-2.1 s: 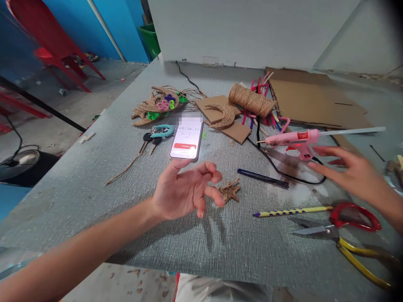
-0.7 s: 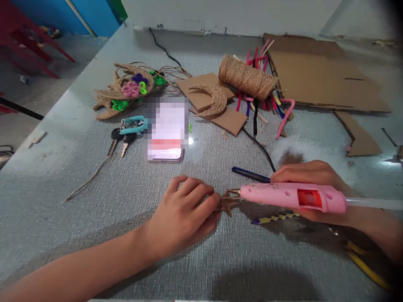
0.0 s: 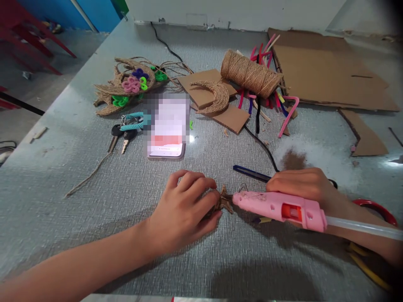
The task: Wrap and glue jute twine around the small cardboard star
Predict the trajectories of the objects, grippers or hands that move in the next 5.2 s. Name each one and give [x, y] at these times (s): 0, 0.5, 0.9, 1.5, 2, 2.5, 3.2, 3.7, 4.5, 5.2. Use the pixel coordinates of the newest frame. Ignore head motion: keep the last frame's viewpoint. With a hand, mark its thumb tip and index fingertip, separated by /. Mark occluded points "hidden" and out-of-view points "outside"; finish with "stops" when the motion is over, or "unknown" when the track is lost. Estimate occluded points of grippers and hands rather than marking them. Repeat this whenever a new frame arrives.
pink hot glue gun: [282, 208] [279, 209] [278, 208] [275, 204] [294, 126] [290, 129] [287, 131] stops
right hand: [270, 211]/[275, 204] [265, 203]/[278, 203] [264, 204]/[282, 202] [268, 196]/[289, 199] [276, 141]/[273, 134] [294, 144]/[298, 131] [237, 196]/[230, 195] [227, 190]/[222, 193] [223, 186]/[221, 188] [225, 184]/[221, 182]

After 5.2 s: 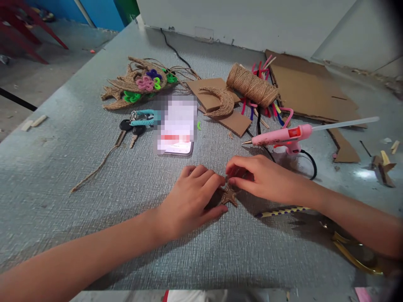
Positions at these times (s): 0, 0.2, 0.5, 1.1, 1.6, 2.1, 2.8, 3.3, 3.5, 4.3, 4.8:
small twine-wrapped cardboard star: [229, 195] [227, 195] [228, 195] [231, 194] [229, 189] [227, 183] [229, 192] [232, 198] [231, 197] [228, 197] [227, 196]
scissors with red and yellow handles: [335, 232] [335, 232] [335, 232] [335, 232] [335, 232] [335, 232] [335, 232] [332, 231] [337, 236] [281, 196] [279, 194]
left hand: [226, 206]/[222, 188] [227, 206]/[222, 188] [227, 206]/[221, 189] [227, 208]/[223, 190] [228, 202]/[223, 186] [223, 198]/[220, 182] [215, 196]/[221, 184] [225, 209]/[222, 191] [224, 206]/[222, 192] [219, 202]/[218, 195] [218, 201]/[216, 196]
right hand: [232, 181]/[228, 178] [231, 181]/[227, 178] [232, 183]/[226, 182] [242, 174]/[228, 170] [296, 165]/[308, 144] [273, 151]/[274, 147] [331, 185]/[322, 178] [363, 251]/[336, 220] [364, 248]/[345, 228] [284, 206]/[290, 186] [281, 204]/[285, 182]

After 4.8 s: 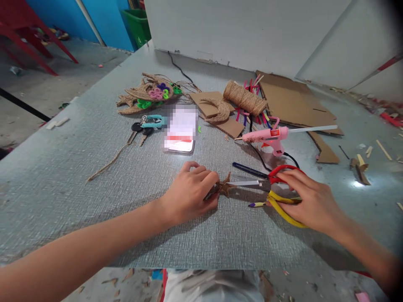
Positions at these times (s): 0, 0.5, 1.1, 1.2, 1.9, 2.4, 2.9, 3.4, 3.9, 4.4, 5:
scissors with red and yellow handles: [268, 185] [264, 187] [259, 183] [257, 182] [256, 182] stops
left hand: [216, 191]/[214, 188] [217, 193]/[214, 187] [216, 193]/[213, 188] [217, 193]/[213, 187] [215, 192]/[212, 187] [215, 192]/[212, 187] [218, 192]/[223, 189] [218, 192]/[224, 185] stops
right hand: [271, 196]/[273, 176] [270, 193]/[273, 177] [264, 190]/[268, 175] [262, 190]/[267, 175] [258, 191]/[266, 179] [258, 188]/[266, 176] [255, 198]/[264, 179] [258, 200]/[264, 181] [254, 198]/[263, 181] [253, 202]/[265, 182] [253, 196]/[265, 180]

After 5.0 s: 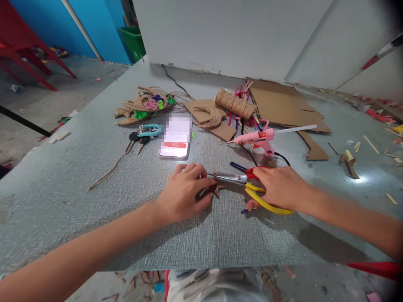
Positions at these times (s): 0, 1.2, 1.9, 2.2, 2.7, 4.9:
scissors with red and yellow handles: [246, 180] [264, 181] [258, 186] [254, 188] hidden [279, 167]
left hand: [211, 192]/[217, 184] [214, 186]/[217, 182] [210, 179]/[217, 174] [216, 185]/[220, 185] [208, 180]/[212, 182] [204, 192]/[201, 197]
right hand: [246, 195]/[258, 179] [263, 197]/[273, 182] [258, 195]/[269, 177] [258, 194]/[266, 178] unknown

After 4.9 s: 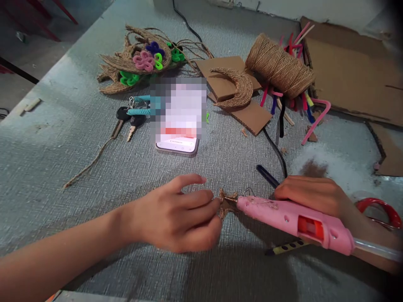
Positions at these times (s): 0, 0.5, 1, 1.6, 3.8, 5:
pink hot glue gun: hidden hidden [296, 228] [298, 231] [311, 147] [311, 147]
small twine-wrapped cardboard star: [225, 204] [225, 203] [225, 203] [226, 204] [228, 218] [229, 216]
left hand: [214, 222]/[210, 224] [214, 220]/[213, 222] [215, 221]/[214, 223] [215, 220]/[214, 223] [215, 208]/[221, 210] [220, 215]/[225, 205]

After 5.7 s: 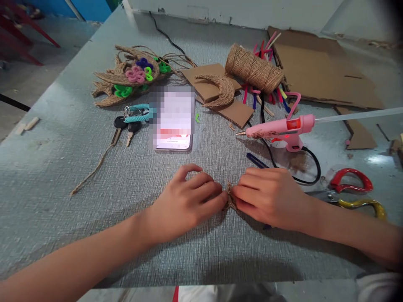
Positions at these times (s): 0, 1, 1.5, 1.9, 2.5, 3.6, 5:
small twine-wrapped cardboard star: [230, 199] [231, 202] [231, 202] [232, 202] [235, 208] [231, 201] [236, 209]
left hand: [220, 197]/[224, 197] [222, 197]/[224, 200] [221, 197]/[226, 198] [221, 196]/[226, 198] [220, 191]/[226, 188] [231, 201]/[227, 201] [232, 211]/[233, 212]
right hand: [234, 196]/[242, 199] [234, 189]/[236, 190] [231, 186]/[233, 185] [230, 185]/[234, 180] [249, 191]/[248, 200] [235, 196]/[238, 197] [233, 205]/[244, 208]

